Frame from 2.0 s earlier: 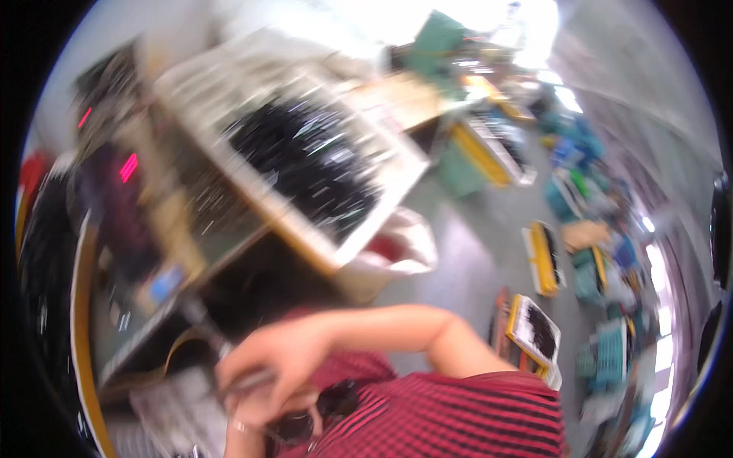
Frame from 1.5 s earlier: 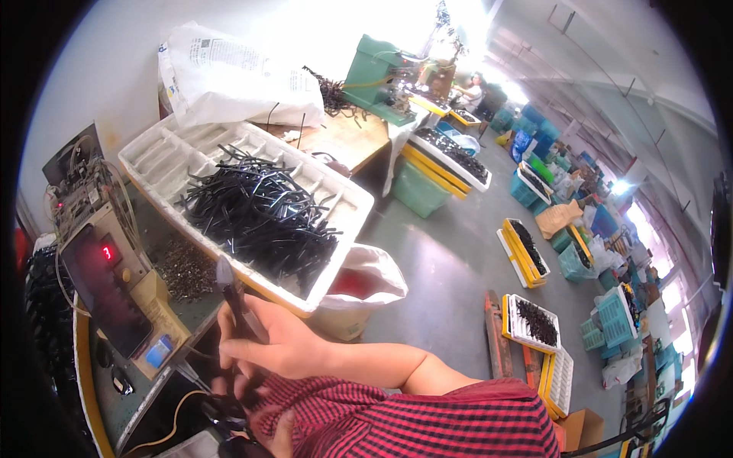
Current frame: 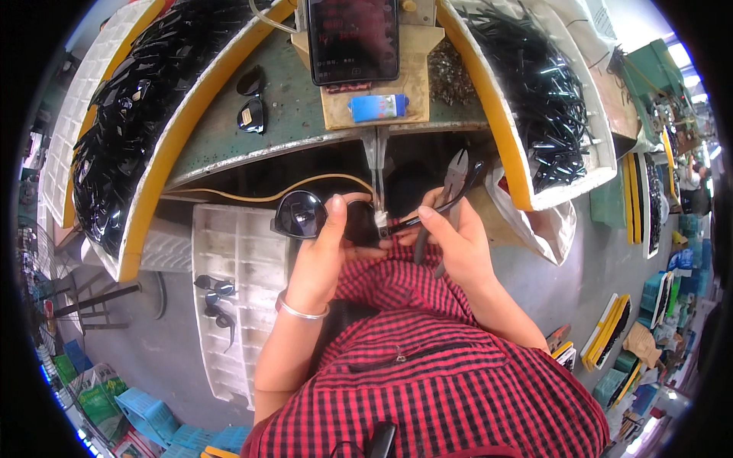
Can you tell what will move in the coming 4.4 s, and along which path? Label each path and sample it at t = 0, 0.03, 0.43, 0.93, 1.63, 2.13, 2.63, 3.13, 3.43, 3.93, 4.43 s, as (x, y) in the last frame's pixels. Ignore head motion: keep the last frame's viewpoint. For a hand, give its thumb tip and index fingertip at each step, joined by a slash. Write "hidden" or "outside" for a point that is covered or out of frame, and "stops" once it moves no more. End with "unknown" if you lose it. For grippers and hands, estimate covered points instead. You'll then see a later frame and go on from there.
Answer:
metal cutting pliers: (449, 195) (449, 195) (450, 199) (450, 200) (443, 215) (466, 229) (516, 209) (565, 123) (579, 114) (411, 244) (435, 247)
black sunglasses: (329, 219) (329, 219) (329, 225) (327, 224) (328, 251) (330, 272) (295, 273) (331, 258) (338, 238) (296, 243) (294, 259)
black sunglasses temple arm: (444, 207) (444, 208) (445, 213) (444, 215) (437, 233) (455, 245) hidden hidden hidden hidden hidden
left hand: (335, 194)/(369, 203) (335, 195)/(369, 204) (338, 200)/(368, 206) (334, 198)/(368, 207) (342, 229)/(363, 228) (343, 251)/(366, 236) (295, 247)/(334, 227) (332, 236)/(365, 221) (308, 223)/(328, 197) (278, 209)/(297, 184) (309, 229)/(336, 192)
right hand: (425, 209)/(424, 204) (425, 210)/(424, 205) (427, 214)/(425, 206) (425, 216)/(423, 209) (421, 233)/(420, 229) (443, 246)/(442, 240) (503, 202)/(499, 198) (573, 96)/(563, 100) (601, 93)/(583, 92) (420, 270)/(408, 237) (456, 259)/(438, 216)

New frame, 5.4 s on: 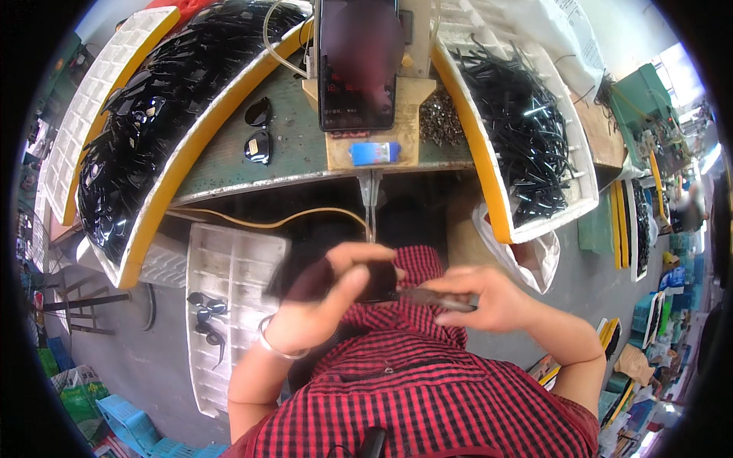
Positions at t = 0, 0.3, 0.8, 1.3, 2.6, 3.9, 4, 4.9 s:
metal cutting pliers: (433, 298) (524, 187) (497, 94) (525, 134) (425, 248) (399, 249) (399, 250) (422, 283)
black sunglasses: (338, 282) (289, 258) (232, 121) (247, 136) stops
black sunglasses: (211, 310) (211, 310) (211, 310) (211, 310) (390, 303) (387, 323) (386, 324) (388, 332)
left hand: (361, 272)/(384, 257) (309, 235)/(324, 234) (241, 130)/(218, 124) (206, 232)/(202, 227) (266, 363)/(303, 372) (382, 295)/(388, 289) (382, 295)/(388, 289) (392, 306)/(395, 305)
right hand: (443, 319)/(424, 287) (514, 208)/(519, 173) (517, 112)/(509, 86) (514, 151)/(514, 118) (425, 270)/(390, 262) (380, 277)/(385, 269) (380, 278)/(386, 268) (437, 293)/(431, 266)

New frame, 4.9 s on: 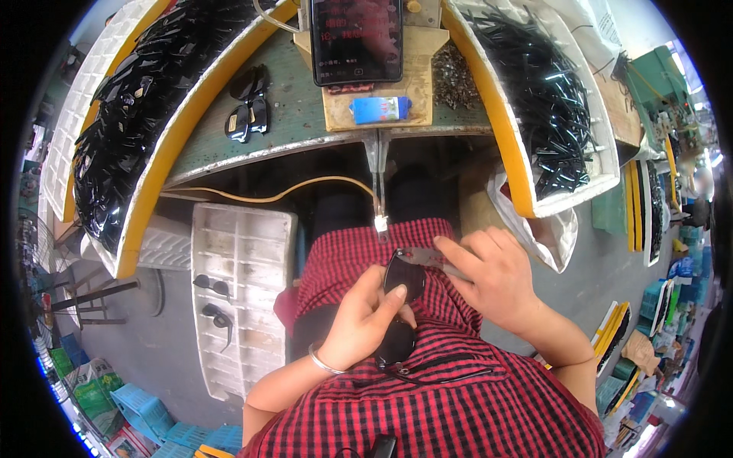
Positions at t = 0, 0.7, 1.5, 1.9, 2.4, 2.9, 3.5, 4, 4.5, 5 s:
metal cutting pliers: (435, 261) (489, 79) (471, 217) (416, 346) (526, 238) (457, 235) (448, 211) (454, 212) stops
black sunglasses: (399, 311) (387, 311) (416, 316) (388, 350) (365, 334) (351, 271) (327, 237) stops
black sunglasses temple arm: hidden hidden hidden hidden hidden (444, 240) (439, 210) stops
left hand: (403, 288)/(406, 285) (397, 291)/(407, 288) (436, 297)/(462, 318) (445, 356)/(470, 325) (348, 345)/(391, 343) (382, 289)/(375, 247) (340, 219)/(362, 210) stops
right hand: (452, 272)/(446, 242) (498, 99)/(503, 77) (424, 256)/(427, 250) (418, 356)/(405, 335) (483, 266)/(461, 222) (425, 248)/(426, 253) (416, 217)/(415, 218) stops

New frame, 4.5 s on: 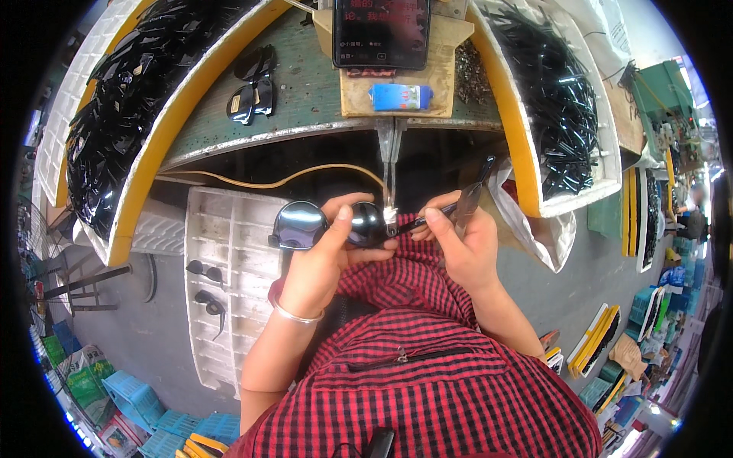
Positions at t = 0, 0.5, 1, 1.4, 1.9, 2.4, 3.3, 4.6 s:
metal cutting pliers: (467, 206) (468, 207) (459, 215) (482, 225) (546, 141) (432, 247) (524, 131) (457, 251)
black sunglasses: (332, 226) (332, 225) (331, 243) (319, 270) (275, 251) (296, 254) (238, 76) (235, 94)
black sunglasses: (204, 270) (204, 270) (204, 270) (204, 270) (204, 270) (204, 270) (204, 270) (328, 292)
black sunglasses temple arm: (452, 206) (452, 206) (441, 222) (458, 224) hidden hidden hidden hidden
left hand: (345, 204)/(370, 199) (346, 205)/(370, 200) (342, 224)/(370, 223) (303, 248)/(342, 219) (284, 227)/(311, 189) (326, 229)/(347, 195) (258, 78)/(219, 91) (236, 329)/(237, 328)
right hand: (430, 213)/(425, 211) (431, 212)/(426, 211) (428, 224)/(424, 224) (469, 209)/(457, 212) (541, 166)/(515, 120) (457, 255)/(445, 212) (505, 152)/(513, 114) (434, 271)/(409, 237)

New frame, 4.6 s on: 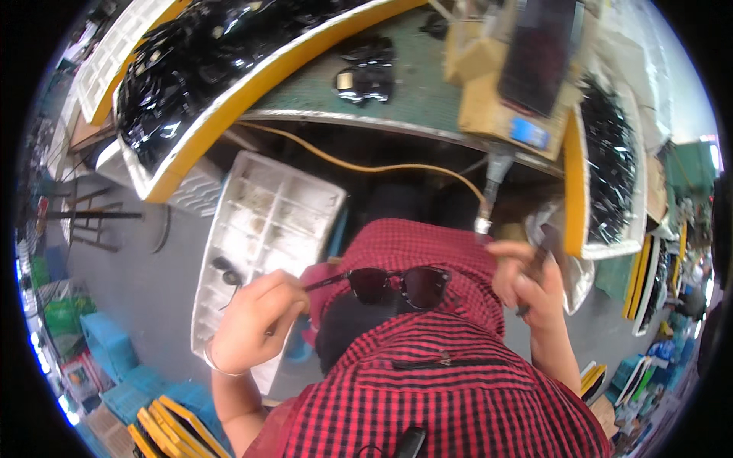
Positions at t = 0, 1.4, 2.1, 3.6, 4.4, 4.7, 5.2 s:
metal cutting pliers: (535, 269) (489, 290) (506, 293) (510, 284) (610, 206) (546, 260) (530, 221)
black sunglasses: (397, 286) (448, 281) (470, 299) (461, 324) (435, 256) (438, 272) (421, 228)
black sunglasses temple arm: (300, 291) (509, 334) (504, 362) (487, 420) (531, 337) (531, 288) (522, 247)
left hand: (297, 304)/(301, 303) (454, 259)/(446, 261) (490, 265)/(483, 275) (496, 299)/(488, 297) (417, 223)/(408, 206) (446, 263)/(440, 235) (448, 215)/(452, 219)
right hand: (516, 282)/(494, 250) (473, 305)/(476, 313) (501, 308)/(485, 285) (522, 299)/(523, 267) (582, 223)/(589, 206) (511, 281)/(521, 267) (506, 239)/(510, 232)

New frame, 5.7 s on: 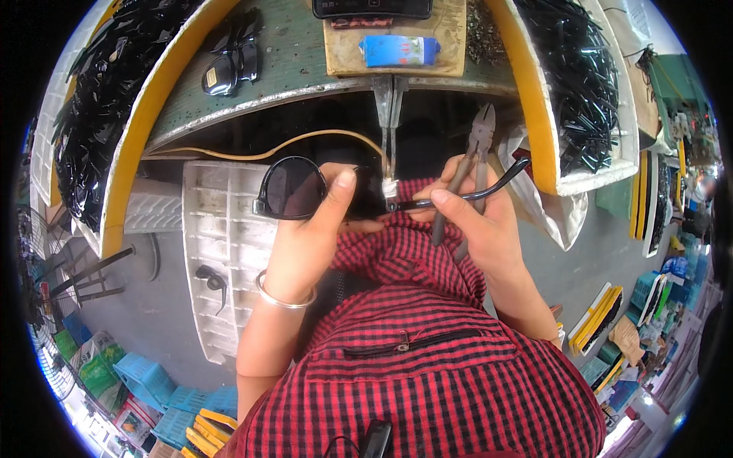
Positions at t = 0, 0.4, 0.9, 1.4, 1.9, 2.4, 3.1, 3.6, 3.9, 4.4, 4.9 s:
metal cutting pliers: (474, 160) (474, 161) (475, 164) (464, 167) (492, 199) (562, 137) (456, 239) (527, 35) (544, 110) (574, 165) (588, 184)
black sunglasses: (324, 190) (322, 190) (322, 188) (322, 190) (312, 230) (272, 220) (297, 218) (209, 58) (217, 66) (230, 80) (230, 80)
black sunglasses: (211, 278) (211, 278) (211, 278) (211, 278) (211, 278) (211, 278) (211, 278) (211, 278) (211, 278) (200, 278) (204, 263)
black sunglasses temple arm: (467, 197) (467, 198) (468, 197) (457, 199) (491, 222) hidden hidden hidden hidden hidden hidden
left hand: (347, 171)/(358, 169) (343, 170)/(360, 171) (344, 168)/(360, 169) (336, 171)/(355, 173) (301, 211)/(345, 206) (268, 207)/(305, 171) (314, 209)/(358, 179) (225, 57)/(183, 62) (250, 28)/(212, 46) (212, 278)/(205, 279) (214, 265)/(211, 267)
right hand: (437, 192)/(444, 177) (440, 194)/(445, 177) (439, 194)/(445, 177) (432, 194)/(438, 181) (484, 212)/(475, 194) (550, 181)/(546, 126) (468, 258)/(464, 217) (532, 59)/(541, 26) (526, 126)/(542, 84) (573, 136)/(576, 111) (584, 153)/(592, 129)

